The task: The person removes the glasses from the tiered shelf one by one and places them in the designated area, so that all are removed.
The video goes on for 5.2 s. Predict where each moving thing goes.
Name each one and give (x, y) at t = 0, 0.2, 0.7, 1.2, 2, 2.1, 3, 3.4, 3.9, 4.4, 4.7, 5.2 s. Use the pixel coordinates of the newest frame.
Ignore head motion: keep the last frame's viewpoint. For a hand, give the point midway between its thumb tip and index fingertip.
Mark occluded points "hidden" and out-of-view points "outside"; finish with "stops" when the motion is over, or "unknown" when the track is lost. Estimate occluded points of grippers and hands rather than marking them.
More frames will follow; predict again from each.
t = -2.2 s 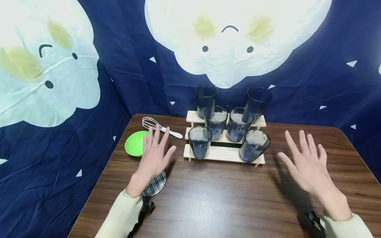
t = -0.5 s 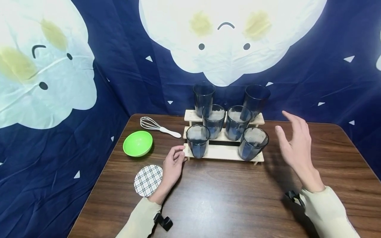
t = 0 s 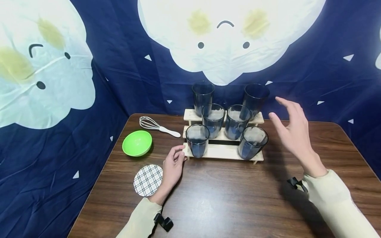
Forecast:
dark smoky drinking glass: (254, 100) (254, 100) (254, 100) (254, 100) (254, 101) (255, 100) (255, 101) (262, 97) (275, 97) (282, 100) (285, 104) (283, 114)
right hand: (269, 105) (267, 102) (259, 90) (253, 88) (250, 90) (250, 91) (252, 89) (259, 86) (273, 85) (281, 89) (285, 93) (283, 104)

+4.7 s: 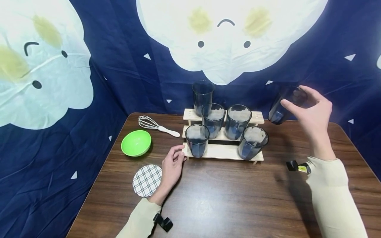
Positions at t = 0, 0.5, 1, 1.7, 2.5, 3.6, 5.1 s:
dark smoky drinking glass: (286, 104) (284, 114) (281, 120) (280, 123) stops
right hand: (286, 93) (284, 104) (281, 111) (279, 116) (276, 118) (277, 118) (287, 107)

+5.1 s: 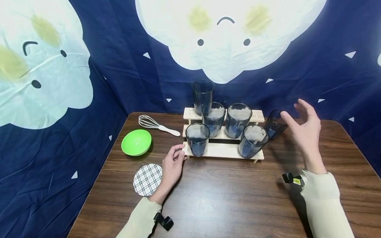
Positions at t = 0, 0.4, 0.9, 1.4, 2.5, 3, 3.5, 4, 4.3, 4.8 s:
right hand: (287, 105) (286, 104) (284, 104) (277, 103) (241, 105) (233, 112) (232, 114) (231, 113) (231, 113) (233, 108)

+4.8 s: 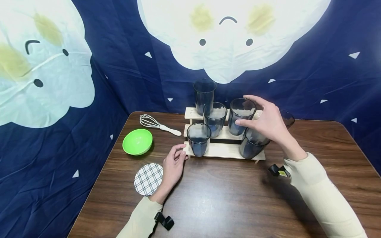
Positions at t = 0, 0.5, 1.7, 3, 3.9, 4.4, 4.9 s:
dark smoky drinking glass: (242, 116) (245, 108) (255, 98) (288, 104) (309, 112) (319, 115) (326, 116)
right hand: (235, 108) (240, 99) (251, 85) (289, 91) (311, 102) (321, 103) (330, 105)

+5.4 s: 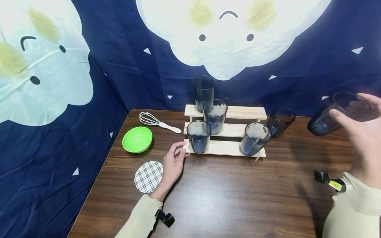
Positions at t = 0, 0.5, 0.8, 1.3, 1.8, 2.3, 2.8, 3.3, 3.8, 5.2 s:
dark smoky drinking glass: (335, 114) (333, 115) (329, 117) (317, 119) (308, 124) (302, 126) (302, 125) stops
right hand: (342, 104) (338, 107) (333, 108) (321, 111) (311, 115) (306, 118) (306, 117) (305, 116) (310, 113) (287, 116)

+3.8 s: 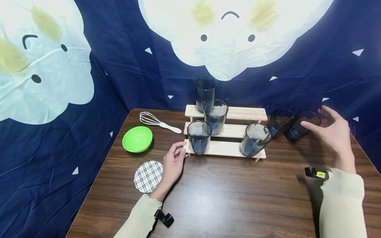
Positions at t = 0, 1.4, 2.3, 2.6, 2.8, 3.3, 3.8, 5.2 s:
dark smoky drinking glass: (255, 140) (255, 140) (255, 140) (255, 140) (255, 140) (255, 140) (256, 141) (287, 138)
right hand: (310, 114) (287, 117) (264, 129) (257, 133) (253, 136) (251, 136) (251, 138) (288, 133)

